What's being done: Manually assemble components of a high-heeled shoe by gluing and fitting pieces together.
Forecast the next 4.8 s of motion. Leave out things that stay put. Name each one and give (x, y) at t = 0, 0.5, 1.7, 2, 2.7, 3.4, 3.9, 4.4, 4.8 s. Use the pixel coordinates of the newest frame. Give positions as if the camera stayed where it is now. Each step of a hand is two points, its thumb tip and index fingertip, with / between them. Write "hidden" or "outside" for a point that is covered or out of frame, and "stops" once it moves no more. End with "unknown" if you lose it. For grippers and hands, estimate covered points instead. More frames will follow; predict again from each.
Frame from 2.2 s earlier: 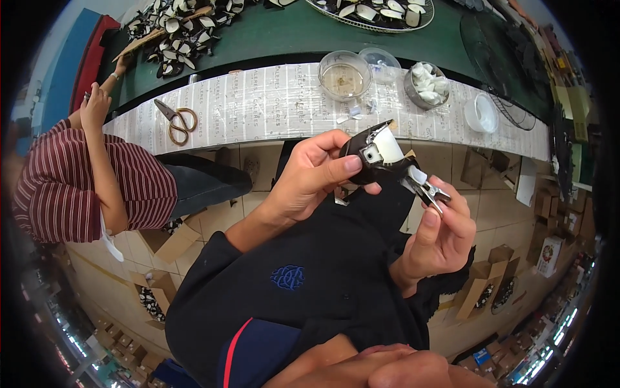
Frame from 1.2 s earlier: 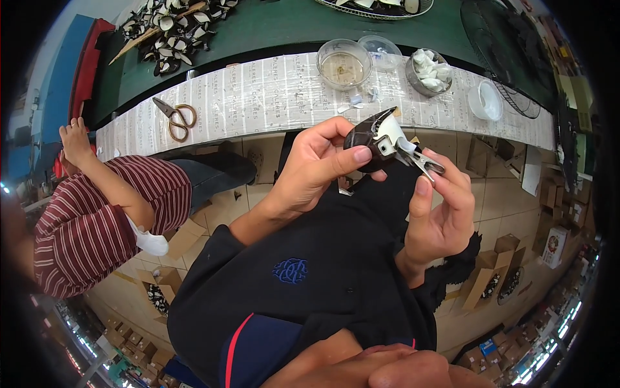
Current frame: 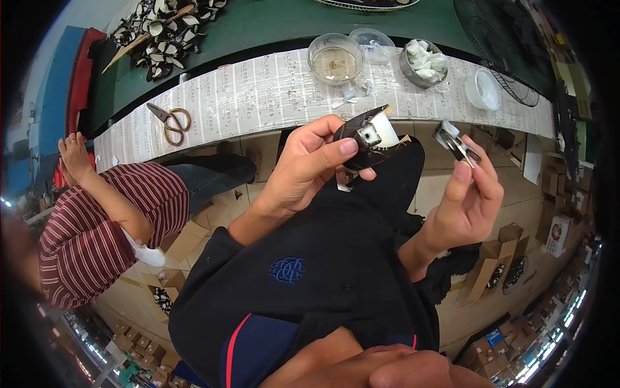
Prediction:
metal clip with cotton pad: (457, 145) (470, 203) (410, 179) (402, 182) (486, 175) (461, 199) (408, 186) (424, 219) (470, 169)
black and white shoe heel: (370, 139) (372, 142) (381, 158) (378, 160) (350, 171) (385, 161) (383, 166) (380, 161) (341, 181)
left hand: (352, 140)/(352, 142) (347, 157)/(368, 134) (370, 165)/(379, 135) (370, 166)/(381, 136) (336, 184)/(361, 151) (362, 168)/(370, 140) (369, 176)/(377, 146) (360, 170)/(367, 139) (329, 181)/(348, 159)
right hand: (458, 161)/(471, 159) (488, 224)/(484, 203) (411, 194)/(429, 186) (402, 198)/(419, 190) (502, 197)/(501, 179) (473, 221)/(473, 197) (407, 208)/(416, 196) (439, 235)/(447, 216) (489, 182)/(488, 169)

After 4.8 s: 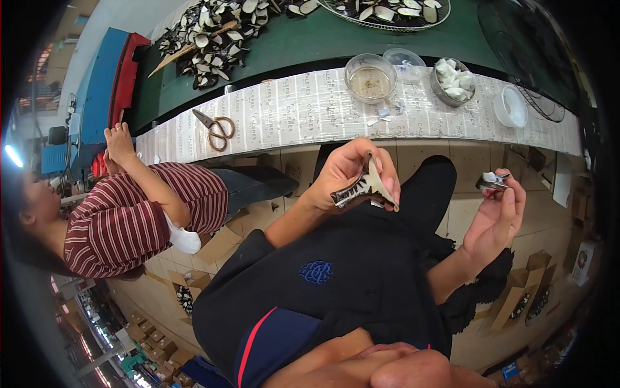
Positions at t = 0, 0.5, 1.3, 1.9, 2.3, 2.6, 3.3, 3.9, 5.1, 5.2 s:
metal clip with cotton pad: (492, 182) (478, 196) (452, 177) (493, 162) (502, 170) (478, 196) (467, 169) (464, 170) (405, 163) (406, 163)
black and white shoe heel: (368, 184) (408, 154) (410, 163) (415, 146) outside hidden hidden hidden hidden hidden
left hand: (358, 182)/(376, 165) (389, 162)/(389, 158) (393, 171)/(390, 168) (398, 152)/(398, 148) outside (254, 46)/(246, 36) (235, 55)/(235, 53) (243, 29)/(242, 26) (382, 159)/(390, 134) (383, 159)/(391, 135)
right hand: (510, 195)/(509, 182) (498, 216)/(496, 213) (460, 193)/(471, 182) (505, 183)/(513, 172) (515, 182)/(514, 171) (493, 210)/(489, 201) (479, 181)/(474, 173) (471, 182)/(464, 177) (415, 178)/(424, 170) (415, 178)/(424, 169)

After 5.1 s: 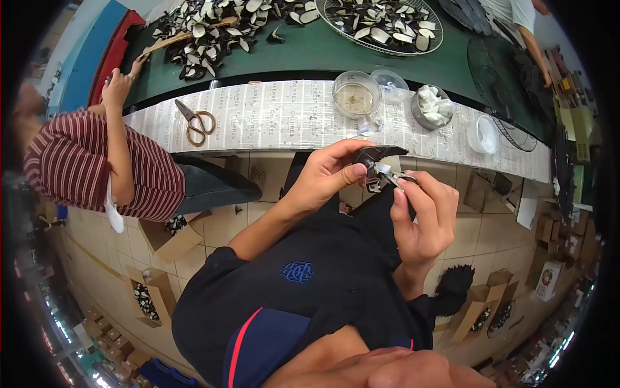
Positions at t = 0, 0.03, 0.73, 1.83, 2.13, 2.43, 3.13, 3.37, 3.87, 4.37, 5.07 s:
metal clip with cotton pad: (390, 175) (391, 175) (402, 190) (406, 172) (422, 167) (446, 167) (432, 176) (417, 168) (435, 174) (408, 178) (415, 175)
black and white shoe heel: (375, 162) (376, 162) (386, 170) (384, 172) (385, 172) (385, 170) (388, 170) (389, 171) (385, 169) (384, 164) hidden
left hand: (367, 169)/(375, 148) (368, 170)/(376, 148) (370, 173)/(379, 151) (379, 184)/(387, 161) (378, 184)/(384, 165) (373, 177)/(382, 161) (377, 177)/(383, 167) (380, 180)/(384, 168) (375, 172)/(382, 165) (376, 168)/(378, 162) unknown
right hand: (397, 188)/(407, 181) (397, 188)/(407, 181) (418, 198)/(423, 193) (412, 186)/(419, 180) (422, 183)/(432, 178) (457, 183)/(459, 176) (444, 194)/(448, 187) (418, 185)/(427, 178) (441, 191)/(446, 185) (412, 194)/(419, 189) (423, 192)/(429, 187)

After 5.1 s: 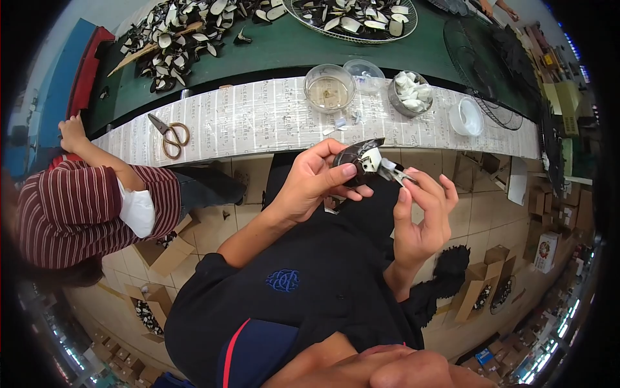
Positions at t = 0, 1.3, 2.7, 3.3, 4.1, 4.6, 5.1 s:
metal clip with cotton pad: (394, 172) (421, 169) (465, 185) (436, 169) (407, 153) (372, 172) (362, 176)
black and white shoe heel: (242, 39) (242, 39) hidden (244, 48) (306, 131) (344, 158) (344, 166)
right hand: (405, 189)/(410, 183) (434, 184)/(437, 180) (474, 205)/(473, 196) (447, 181)/(444, 177) (425, 164)/(421, 157) (381, 183)/(387, 175) (370, 190)/(378, 184)

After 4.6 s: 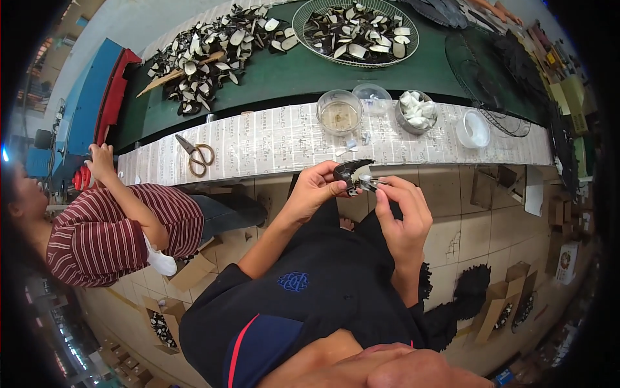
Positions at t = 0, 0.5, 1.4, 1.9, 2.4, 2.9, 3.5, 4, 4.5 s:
metal clip with cotton pad: (373, 183) (364, 187) (370, 186) (386, 174) (394, 173) (403, 176) (379, 174) (400, 169) (377, 179)
left hand: (346, 183)/(348, 175) (347, 190)/(350, 181) (349, 192)/(352, 186) (350, 191)/(354, 186) (351, 190)/(354, 186) (348, 186)/(350, 188) (348, 186)/(353, 185) (348, 183)/(350, 185) (347, 170)/(355, 174)
right hand: (382, 193)/(387, 185) (372, 199)/(378, 193) (380, 198)/(384, 190) (386, 190)/(393, 182) (395, 186)/(402, 180) (409, 190)/(416, 182) (381, 188)/(388, 180) (403, 184)/(410, 178) (385, 193)/(390, 185)

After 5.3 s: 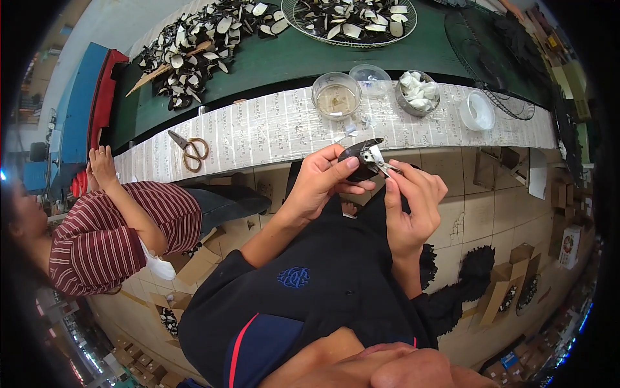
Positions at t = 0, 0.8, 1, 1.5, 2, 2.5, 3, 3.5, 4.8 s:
metal clip with cotton pad: (384, 165) (390, 162) (398, 158) (392, 154) (386, 155) (411, 149) (406, 151) (384, 155) (419, 178)
black and white shoe heel: (360, 160) (359, 156) (360, 154) (360, 151) (358, 149) (360, 150) (362, 151) (360, 153) (349, 172)
left hand: (352, 159)/(358, 163) (349, 155)/(354, 159) (347, 153)/(355, 158) (348, 150)/(354, 154) (349, 147)/(354, 153) (349, 148)/(355, 154) (351, 150)/(357, 155) (350, 151)/(356, 158) (320, 174)/(353, 165)
right hand: (390, 180)/(395, 173) (397, 175)/(403, 168) (404, 172)/(411, 165) (400, 167)/(407, 161) (393, 168)/(400, 162) (417, 160)/(423, 155) (412, 164)/(418, 158) (394, 170)/(400, 163) (435, 186)/(432, 181)

